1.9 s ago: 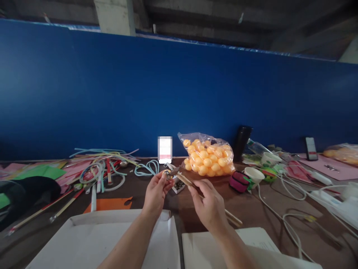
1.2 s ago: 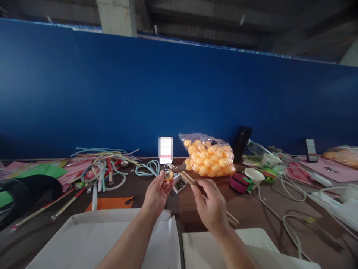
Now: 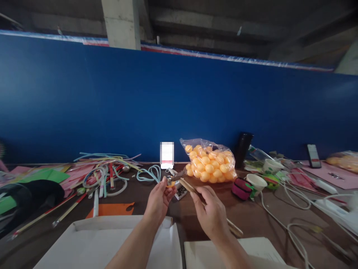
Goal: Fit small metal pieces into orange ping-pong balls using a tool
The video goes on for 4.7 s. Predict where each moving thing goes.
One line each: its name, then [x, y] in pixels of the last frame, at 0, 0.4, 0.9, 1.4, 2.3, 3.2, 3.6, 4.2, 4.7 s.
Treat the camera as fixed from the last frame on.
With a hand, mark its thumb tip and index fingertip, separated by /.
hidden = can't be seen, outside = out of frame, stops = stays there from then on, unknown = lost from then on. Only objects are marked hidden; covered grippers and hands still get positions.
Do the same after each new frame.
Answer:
left hand: [166, 178]/[168, 182] [165, 178]/[167, 181] [164, 177]/[168, 180] [165, 178]/[167, 181] [165, 178]/[167, 174] stops

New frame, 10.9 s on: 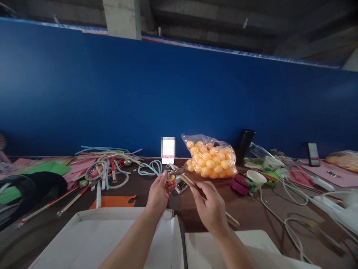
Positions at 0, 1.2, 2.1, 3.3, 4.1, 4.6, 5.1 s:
orange ping-pong ball studded with metal tacks: [170, 176] [169, 176] [169, 175] [170, 175] [169, 176] [168, 176] [163, 174]
hammer with wooden handle: [204, 195] [203, 195] [204, 196] [204, 195] [203, 195] [203, 195] [215, 197]
left hand: [167, 172]/[168, 175] [167, 172]/[169, 175] [166, 171]/[169, 174] [166, 172]/[170, 171] [166, 172]/[169, 170] [163, 171]/[168, 172] [157, 171]/[166, 169]
right hand: [195, 189]/[194, 185] [195, 189]/[194, 185] [195, 189]/[194, 185] [195, 189]/[194, 185] [195, 190]/[193, 185] [196, 188]/[195, 184] [202, 192]/[201, 190]

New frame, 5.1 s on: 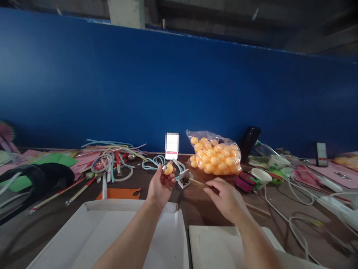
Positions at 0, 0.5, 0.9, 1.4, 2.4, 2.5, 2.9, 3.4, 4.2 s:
orange ping-pong ball studded with metal tacks: [168, 169] [169, 171] [171, 171] [172, 172] [173, 172] [173, 172] [173, 173] [173, 173] [177, 173]
hammer with wooden handle: [220, 193] [214, 207] [213, 212] stops
left hand: [162, 165]/[171, 163] [164, 166]/[172, 165] [166, 168]/[174, 166] [167, 167]/[175, 167] [167, 167]/[176, 166] [168, 167]/[176, 167] [168, 168]/[176, 167] [168, 168]/[175, 167] [173, 169]/[178, 167]
right hand: [207, 188]/[206, 186] [207, 205]/[203, 201] [206, 213]/[202, 206] [189, 177]/[189, 178] [183, 179]/[183, 179] [184, 179]/[183, 179] [184, 179]/[184, 178] [188, 173]/[188, 174] [192, 174]/[192, 175]

